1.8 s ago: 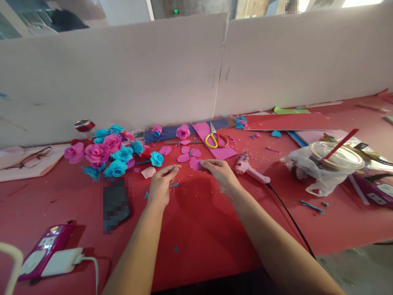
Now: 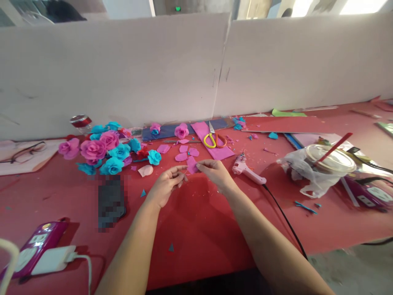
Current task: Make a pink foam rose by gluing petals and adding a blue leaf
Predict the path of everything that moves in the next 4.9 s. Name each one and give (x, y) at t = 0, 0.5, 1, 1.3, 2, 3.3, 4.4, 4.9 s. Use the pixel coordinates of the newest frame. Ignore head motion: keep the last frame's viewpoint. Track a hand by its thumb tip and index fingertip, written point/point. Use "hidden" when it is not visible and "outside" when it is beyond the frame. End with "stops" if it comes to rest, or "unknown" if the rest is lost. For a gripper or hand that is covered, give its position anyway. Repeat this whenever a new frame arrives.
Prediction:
pink foam petal: (192, 168) (191, 171) (190, 172) (190, 172) (190, 175) (189, 177) stops
left hand: (186, 176)/(188, 167) (186, 177)/(188, 171) (186, 176)/(187, 172) (186, 177)/(188, 172) (186, 173)/(188, 175) stops
right hand: (197, 164)/(193, 168) (196, 167)/(191, 169) (195, 167)/(190, 170) (195, 168)/(191, 168) (192, 168)/(190, 171) (191, 173)/(189, 177) stops

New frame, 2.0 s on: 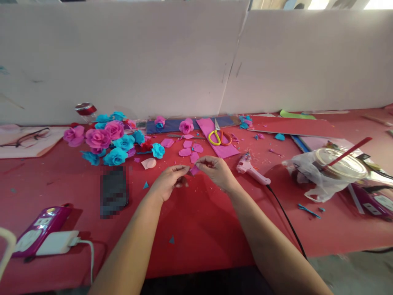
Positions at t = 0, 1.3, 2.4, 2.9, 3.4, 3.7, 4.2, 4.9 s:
right hand: (197, 164)/(195, 166) (196, 168)/(193, 173) stops

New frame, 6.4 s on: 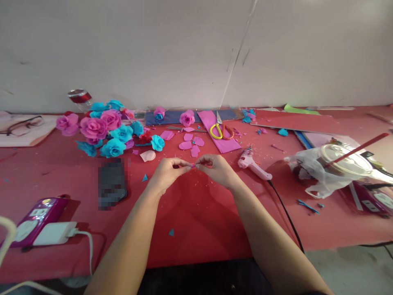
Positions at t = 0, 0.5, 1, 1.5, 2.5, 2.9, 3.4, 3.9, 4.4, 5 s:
pink foam petal: (193, 166) (193, 165) (193, 164) (193, 159) (197, 159) (199, 153) (194, 152) (193, 156) (190, 158) (188, 160)
left hand: (192, 166)/(192, 166) (193, 167)/(194, 168) (193, 166)/(192, 165) (194, 163)/(193, 160) (196, 162)/(196, 160) (185, 157)/(186, 143) (186, 158)/(183, 141) (192, 161)/(192, 148) (190, 158)/(191, 155) (191, 159)/(190, 159)
right hand: (197, 166)/(194, 167) (198, 165)/(195, 162) (198, 162)/(196, 161) (194, 160)/(193, 159) (197, 156)/(195, 160) (199, 153)/(198, 163) (196, 156)/(197, 161) (196, 156)/(195, 169) (189, 162)/(189, 163) (187, 166)/(185, 166)

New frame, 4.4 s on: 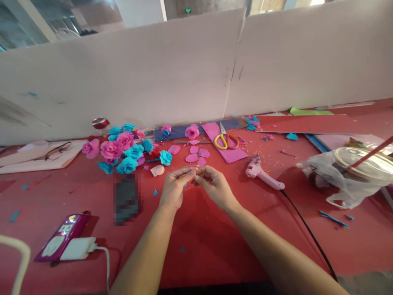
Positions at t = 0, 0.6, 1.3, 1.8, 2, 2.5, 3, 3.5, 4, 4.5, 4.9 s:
pink foam petal: (196, 171) (194, 174) (193, 174) (193, 170) (190, 168) (188, 168) (191, 168) (208, 179) (208, 177) (204, 173) (201, 171)
left hand: (195, 171)/(196, 168) (196, 173)/(195, 172) (195, 174)/(194, 172) (195, 172)/(194, 168) (195, 172)/(196, 168) (195, 173)/(192, 173) (195, 170)/(196, 169) (209, 179)/(208, 181) (206, 180)/(207, 179) (198, 174)/(199, 176) (199, 178)/(200, 175)
right hand: (195, 176)/(195, 176) (193, 179)/(192, 179) (194, 176)/(195, 178) (195, 177)/(194, 177) (196, 177)/(195, 181) (195, 180)/(193, 180) (197, 177)/(194, 176) (131, 247)/(133, 243) (119, 242)/(126, 230) (129, 233)/(135, 232) (150, 204)/(140, 202)

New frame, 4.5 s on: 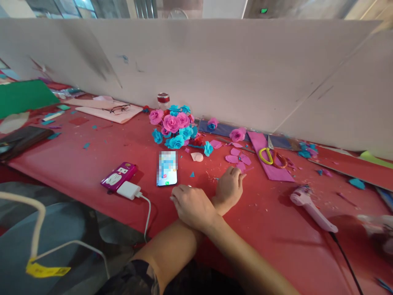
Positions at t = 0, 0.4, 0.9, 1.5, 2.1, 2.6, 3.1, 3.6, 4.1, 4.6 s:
pink foam petal: (248, 178) (246, 174) (242, 169) (252, 176) (253, 179) (225, 158) (235, 167) (239, 170) stops
left hand: (243, 176)/(241, 178) (242, 180)/(241, 178) (241, 171)/(237, 170) (245, 178)/(245, 179) (245, 180)/(246, 182) (228, 161)/(229, 170) (240, 169)/(242, 171) (244, 175)/(249, 178) (246, 173)/(249, 176) (241, 174)/(245, 176)
right hand: (174, 197)/(177, 199) (193, 182)/(185, 177) (184, 178)/(171, 163) (190, 177)/(178, 160) (192, 178)/(182, 160) (252, 166)/(246, 168) (240, 168)/(236, 165) (242, 167)/(240, 168) stops

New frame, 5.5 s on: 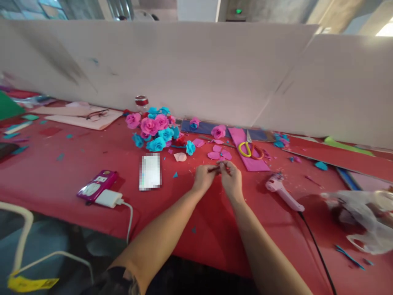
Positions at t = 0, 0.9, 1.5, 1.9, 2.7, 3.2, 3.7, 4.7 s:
pink foam petal: (220, 165) (217, 164) (221, 167) (217, 164) (210, 158) (202, 154) stops
left hand: (220, 169)/(224, 167) (220, 167)/(225, 170) (219, 169)/(224, 169) (220, 175)/(226, 173) (210, 159)/(211, 164) (203, 158)/(206, 161) (206, 160)/(208, 160) (202, 155)/(207, 159)
right hand: (220, 164)/(216, 164) (218, 163)/(216, 164) (177, 174)/(159, 162) (162, 176)/(146, 165) (226, 163)/(226, 163) (231, 169)/(228, 169) (255, 182)/(254, 181) (210, 154)/(212, 157)

